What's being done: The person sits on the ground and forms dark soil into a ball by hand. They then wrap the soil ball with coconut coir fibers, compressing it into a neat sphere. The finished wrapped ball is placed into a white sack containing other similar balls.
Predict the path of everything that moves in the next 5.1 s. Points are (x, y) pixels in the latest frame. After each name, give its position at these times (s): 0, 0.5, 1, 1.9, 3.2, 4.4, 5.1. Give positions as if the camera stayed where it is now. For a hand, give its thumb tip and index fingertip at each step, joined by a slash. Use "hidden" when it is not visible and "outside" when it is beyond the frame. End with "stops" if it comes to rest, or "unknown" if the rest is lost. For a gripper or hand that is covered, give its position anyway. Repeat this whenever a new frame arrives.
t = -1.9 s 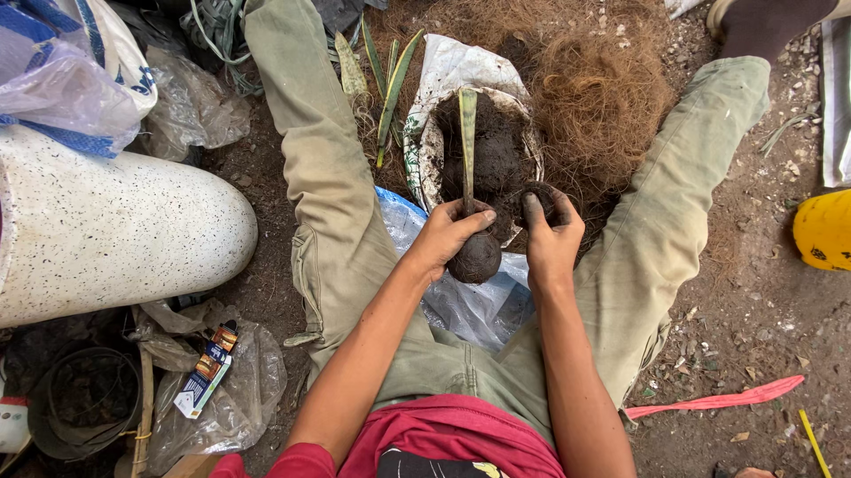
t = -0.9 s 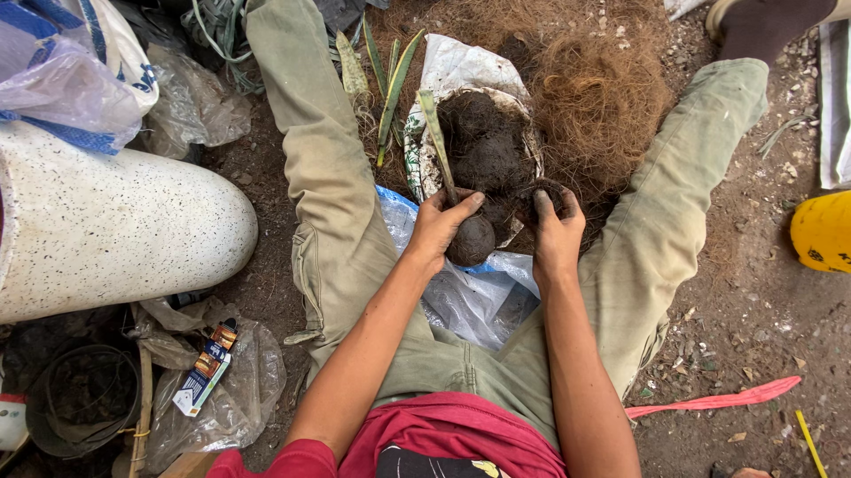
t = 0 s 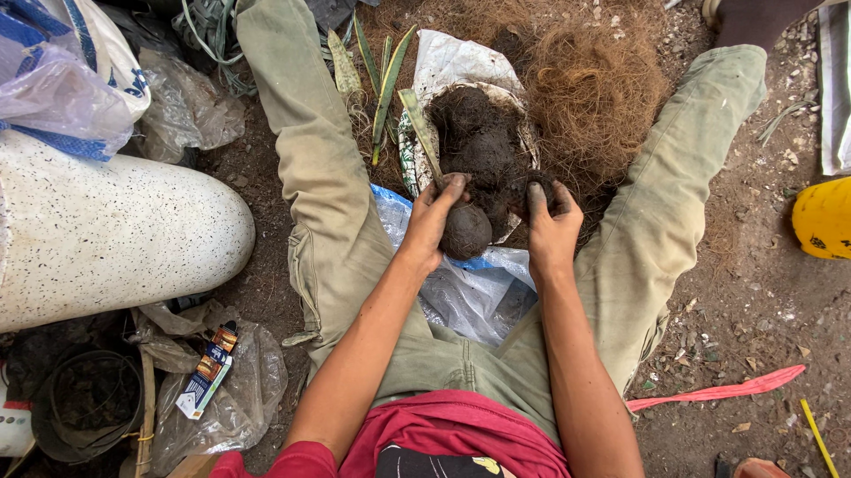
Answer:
soil ball with snake plant leaf: (464, 230) (468, 215) (490, 219) (498, 232) (494, 222) (490, 214) (497, 228)
left hand: (458, 182)/(464, 185) (445, 164)/(462, 168) (485, 192)/(490, 165) (513, 237)/(506, 189) (511, 234)/(500, 187) (486, 209)/(475, 176) (504, 217)/(499, 192)
right hand: (536, 184)/(535, 177) (473, 251)/(497, 188) (520, 225)/(507, 201) (522, 219)/(509, 206) (518, 225)/(514, 198) (507, 223)/(506, 196) (516, 219)/(513, 198)

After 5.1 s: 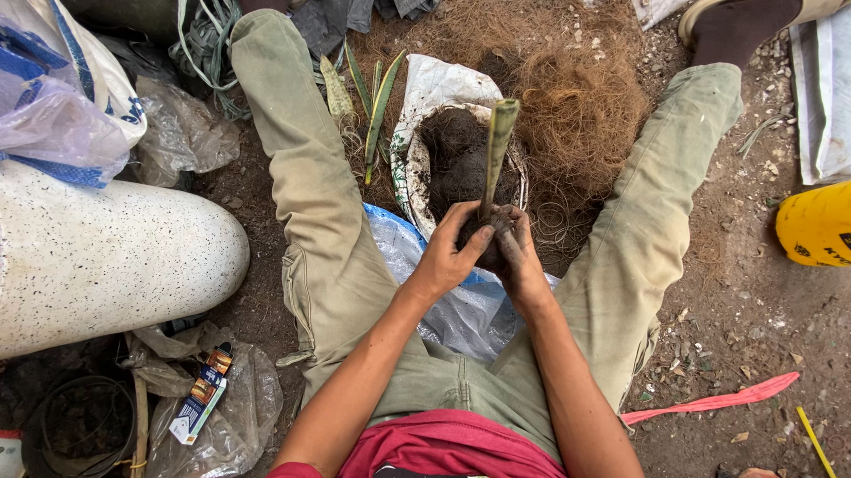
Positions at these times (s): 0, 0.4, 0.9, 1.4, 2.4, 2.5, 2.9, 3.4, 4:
soil ball with snake plant leaf: (485, 240) (493, 238) (488, 231) (484, 225) (489, 240) (492, 244) (513, 246) (506, 250) (521, 256)
left hand: (491, 230)/(486, 206) (510, 258)/(493, 202) (480, 224)/(472, 191) (482, 226)/(466, 189) (503, 258)/(494, 204) (510, 267)/(507, 208) (540, 244)/(529, 223) (481, 203)/(501, 182) (545, 282)/(538, 249)
right hand: (503, 231)/(500, 210) (525, 222)/(504, 212) (511, 236)/(497, 212) (496, 234)/(495, 207) (516, 222)/(501, 209) (536, 225)/(509, 211) (538, 226)/(517, 217) (546, 220)/(503, 212) (561, 219)/(502, 211)

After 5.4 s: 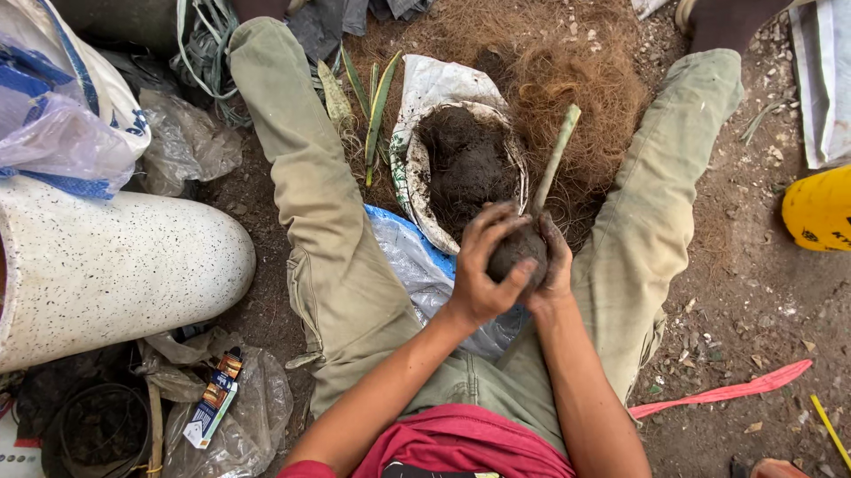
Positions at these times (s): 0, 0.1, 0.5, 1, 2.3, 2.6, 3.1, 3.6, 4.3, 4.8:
soil ball with snake plant leaf: (516, 255) (522, 260) (518, 270) (520, 272) (505, 243) (498, 242) (497, 249) (496, 251) (497, 255) (502, 257)
left hand: (528, 259)/(518, 219) (541, 288)/(532, 241) (538, 278)/(535, 267) (548, 298)/(548, 272) (506, 246)/(501, 210) (499, 236)/(492, 210) (490, 241)/(485, 211) (486, 236)/(484, 216) (492, 237)/(493, 218) (491, 244)/(502, 215)
right hand: (553, 219)/(523, 211) (558, 225)/(518, 220) (530, 227)/(506, 231) (547, 234)/(518, 238) (534, 220)/(513, 213) (528, 221)/(509, 213) (523, 231)/(508, 216) (530, 229)/(501, 221) (530, 237)/(502, 223) (533, 249)/(515, 224)

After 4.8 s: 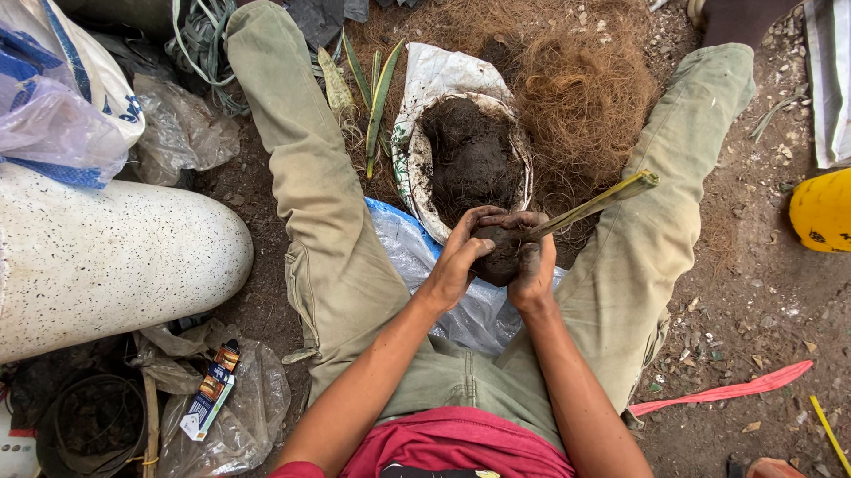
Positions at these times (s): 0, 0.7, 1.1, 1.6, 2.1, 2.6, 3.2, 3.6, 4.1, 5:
soil ball with snake plant leaf: (500, 254) (516, 245) (513, 244) (516, 245) (517, 252) (517, 248) (478, 230) (466, 227) (461, 233) (465, 255)
clump of brown coconut coir: (585, 88) (585, 88) (585, 88) (585, 88) (585, 88) (585, 88) (585, 88) (575, 94) (633, 50) (500, 184)
left hand: (490, 240)/(500, 210) (540, 271)/(531, 225) (519, 228)/(520, 215) (536, 255)/(532, 233) (541, 274)/(535, 239) (506, 246)/(516, 214) (475, 218)/(473, 198) (440, 210)/(452, 198) (437, 212)/(455, 198) (454, 235)/(473, 203)
right hand: (532, 247)/(514, 220) (556, 220)/(525, 209) (549, 220)/(525, 209) (550, 213)/(514, 211) (552, 206)/(521, 200) (568, 212)/(520, 203) (538, 199)/(514, 190) (535, 149)/(556, 89) (653, 81)/(683, 59) (550, 214)/(544, 180)

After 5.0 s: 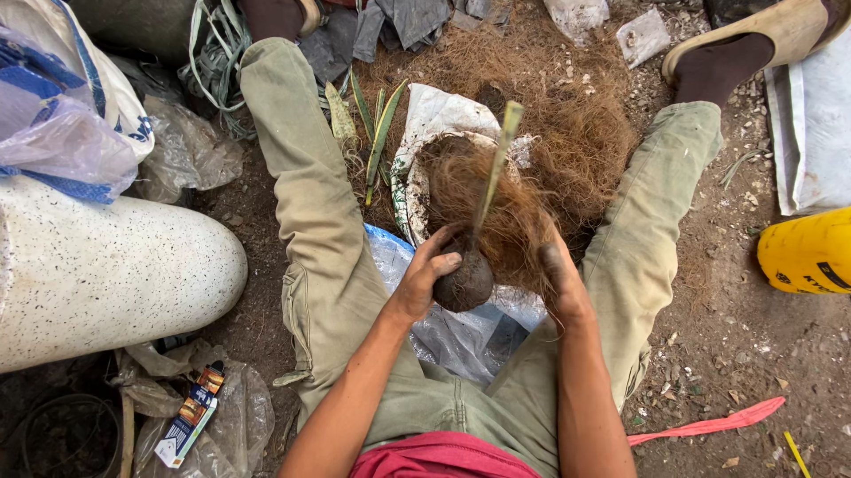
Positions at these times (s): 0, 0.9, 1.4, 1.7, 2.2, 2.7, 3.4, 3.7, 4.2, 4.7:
soil ball with snake plant leaf: (463, 279) (468, 260) (467, 256) (462, 255) (470, 251) (474, 260) (501, 260) (507, 260) (503, 253) (492, 263)
clump of brown coconut coir: (499, 212) (562, 199) (485, 218) (471, 235) (485, 237) (476, 247) (503, 248) (511, 255) (507, 244) (493, 254)
left hand: (453, 259)/(470, 229) (451, 237)/(459, 197) (451, 228)/(462, 208) (407, 217)/(464, 211) (418, 221)/(455, 210) (430, 248)/(478, 231) (463, 241)/(455, 202) (486, 243)/(465, 207) (537, 295)/(493, 224) (469, 256)/(471, 218)
right hand: (544, 242)/(537, 209) (586, 251)/(571, 211) (484, 273)/(501, 221) (481, 283)/(475, 254) (535, 275)/(544, 205) (482, 272)/(493, 241) (571, 247)/(533, 213) (556, 244)/(533, 220) (554, 250)/(527, 222) (543, 250)/(506, 228)

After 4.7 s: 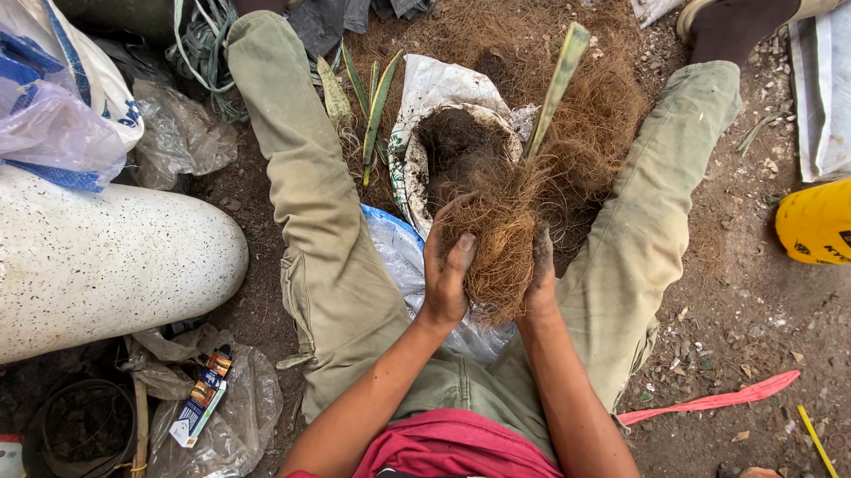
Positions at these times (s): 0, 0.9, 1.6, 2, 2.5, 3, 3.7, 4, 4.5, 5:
soil ball with snake plant leaf: (492, 246) (483, 227) (490, 226) (479, 233) (471, 236) (474, 236) (490, 241) (483, 243) (488, 247) (480, 258)
clump of brown coconut coir: (492, 236) (485, 217) (491, 217) (479, 225) (471, 231) (477, 235) (490, 238) (482, 240) (488, 244) (481, 258)
left hand: (467, 239)/(470, 199) (514, 250)/(471, 182) (490, 244)/(474, 190) (502, 255)/(468, 191) (444, 214)/(468, 206) (476, 240)/(467, 208) (506, 269)/(463, 203) (504, 267)/(450, 190) (497, 272)/(474, 219) (496, 272)/(473, 236)
right hand: (545, 231)/(507, 209) (534, 232)/(513, 202) (501, 242)/(525, 194) (503, 234)/(498, 211) (480, 268)/(496, 218) (526, 240)/(540, 195) (508, 222)/(515, 201) (493, 249)/(492, 231) (478, 248)/(511, 202) (519, 243)/(513, 205)

